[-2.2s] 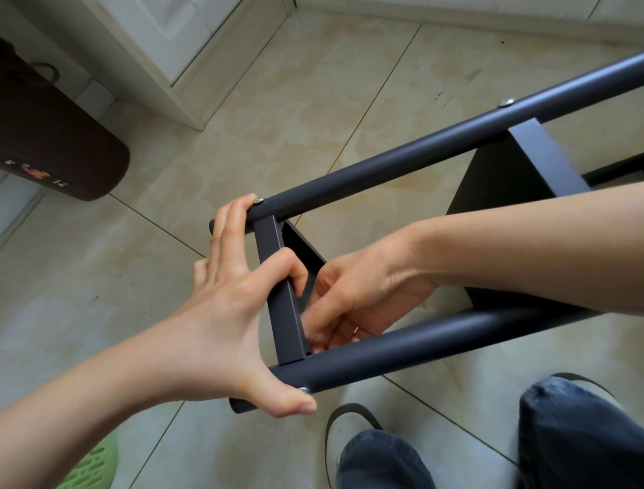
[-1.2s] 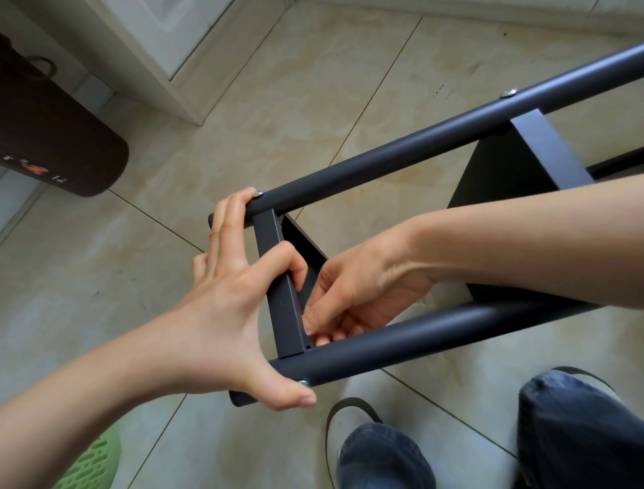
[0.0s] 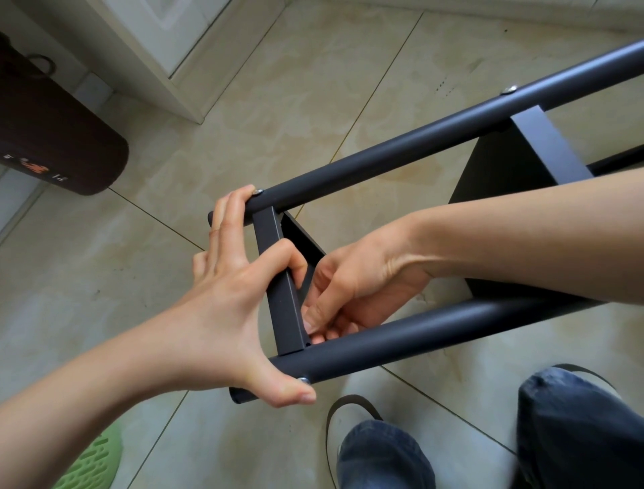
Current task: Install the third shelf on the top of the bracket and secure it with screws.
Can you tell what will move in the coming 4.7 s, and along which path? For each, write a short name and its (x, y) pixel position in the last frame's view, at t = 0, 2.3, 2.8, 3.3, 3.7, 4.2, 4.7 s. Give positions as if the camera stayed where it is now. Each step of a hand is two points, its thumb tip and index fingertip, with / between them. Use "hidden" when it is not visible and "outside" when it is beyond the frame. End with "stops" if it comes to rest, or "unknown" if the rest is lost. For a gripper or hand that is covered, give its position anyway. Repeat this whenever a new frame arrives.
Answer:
right hand: (306, 330)/(314, 339) (307, 340)/(321, 342) (299, 335)/(314, 347) (305, 330)/(318, 340) (303, 331)/(322, 333) (307, 324)/(320, 336) (300, 325)/(328, 336)

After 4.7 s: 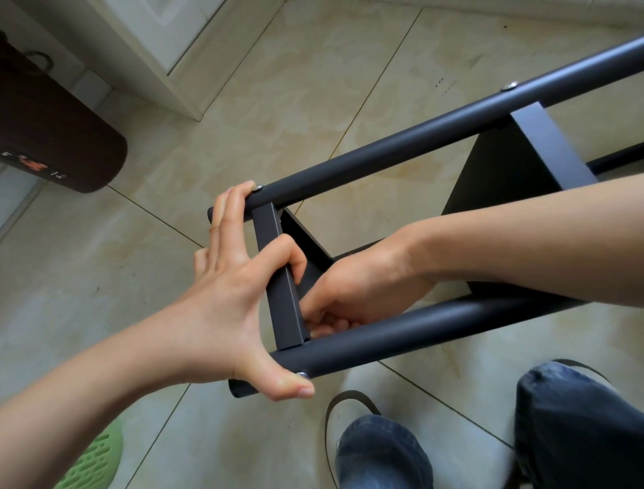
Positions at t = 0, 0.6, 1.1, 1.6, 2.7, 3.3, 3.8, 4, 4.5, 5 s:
black three-tier shelving unit: (506, 184) (507, 182) (507, 180) (508, 179) (507, 184) (508, 181) (508, 178) (508, 179) (514, 172) (548, 216)
left hand: (310, 404)/(298, 282) (310, 404)/(301, 281) (309, 403)/(302, 281) (310, 402)/(300, 283) (311, 403)/(303, 282) (310, 404)/(304, 282) (309, 403)/(303, 282) (309, 402)/(301, 282) (311, 395)/(318, 258) (320, 377)/(303, 202)
right hand: (298, 320)/(326, 331) (302, 322)/(313, 335) (308, 326)/(320, 327) (306, 327)/(315, 333) (306, 329)/(321, 339) (306, 327)/(323, 339) (308, 333)/(331, 335) (304, 327)/(324, 340) (315, 309)/(330, 331) (436, 340)/(439, 314)

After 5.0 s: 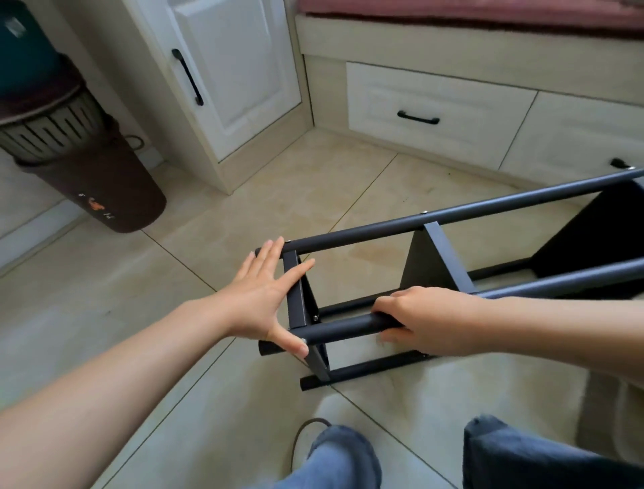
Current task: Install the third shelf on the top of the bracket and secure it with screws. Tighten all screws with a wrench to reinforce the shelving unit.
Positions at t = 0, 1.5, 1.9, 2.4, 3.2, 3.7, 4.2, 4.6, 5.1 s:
black three-tier shelving unit: (433, 272) (418, 185) (557, 144) (626, 189) outside outside outside outside outside
translucent gray plastic bin: (616, 418) (616, 418) (616, 418) (616, 418) (616, 418) (616, 418) (616, 418) (616, 418) outside
left hand: (310, 354)/(313, 253) outside outside outside outside outside outside outside outside
right hand: (378, 333)/(382, 324) (418, 103)/(432, 105) (635, 34)/outside outside outside outside outside/(637, 424) outside/(640, 415) outside

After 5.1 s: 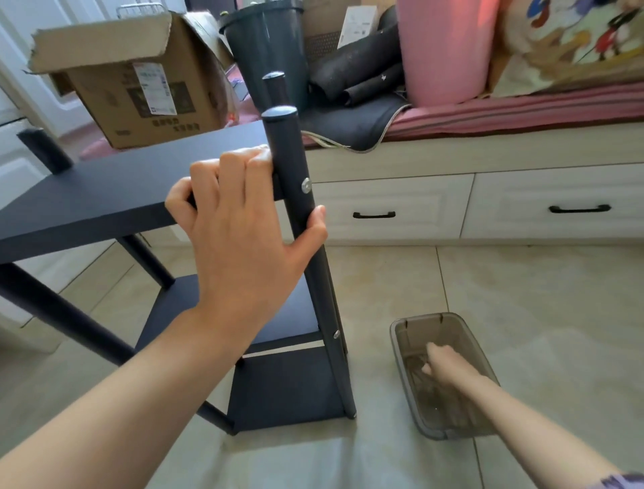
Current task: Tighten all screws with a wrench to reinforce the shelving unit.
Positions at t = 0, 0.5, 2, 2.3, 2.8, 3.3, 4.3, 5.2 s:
black three-tier shelving unit: (247, 318) (182, 344) outside (111, 452) (127, 388) (152, 374) (142, 386) (122, 408)
small silver wrench: hidden (376, 284) (224, 349) (206, 322) outside outside outside outside
translucent gray plastic bin: (446, 376) (439, 398) (439, 398) (439, 398) (439, 398) (439, 398) hidden hidden
left hand: (312, 197)/(270, 172) (313, 228)/(275, 190) (40, 367)/(160, 369) (62, 232)/(81, 331) outside/(49, 256) (44, 207)/(72, 265) (75, 257)/outside (61, 272)/outside
right hand: (428, 364)/(432, 366) (387, 286)/(388, 292) (312, 303)/(287, 316) (304, 295)/(279, 304) (190, 283)/(184, 284) (115, 207)/(87, 219) (77, 202)/(34, 206) (58, 230)/(33, 208)

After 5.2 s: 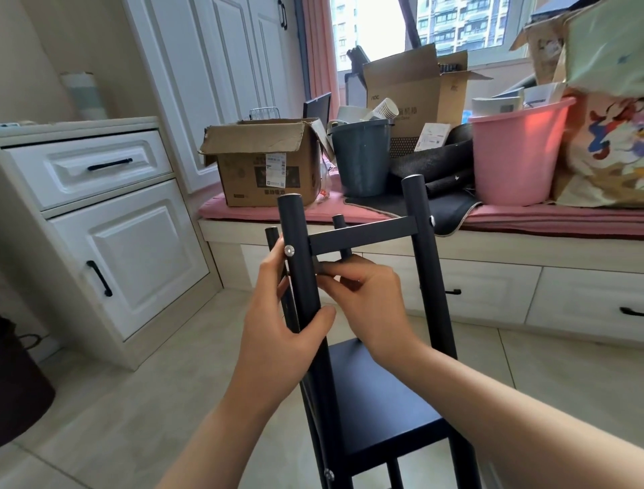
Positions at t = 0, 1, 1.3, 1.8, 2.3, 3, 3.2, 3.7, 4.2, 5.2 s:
small silver wrench: (318, 267) (325, 261) (335, 257) (330, 259) (321, 263) (321, 263) (331, 261) (331, 257) (332, 257) hidden
left hand: (327, 305)/(296, 238) (327, 288)/(293, 234) (323, 289)/(294, 235) stops
right hand: (315, 278)/(307, 263) (334, 273)/(322, 271) (341, 263)/(329, 258) (334, 267)/(324, 256) (320, 276)/(316, 268) (325, 276)/(314, 268) (338, 271)/(324, 266) (337, 263)/(324, 256) (338, 264)/(326, 258) (315, 274)/(308, 267)

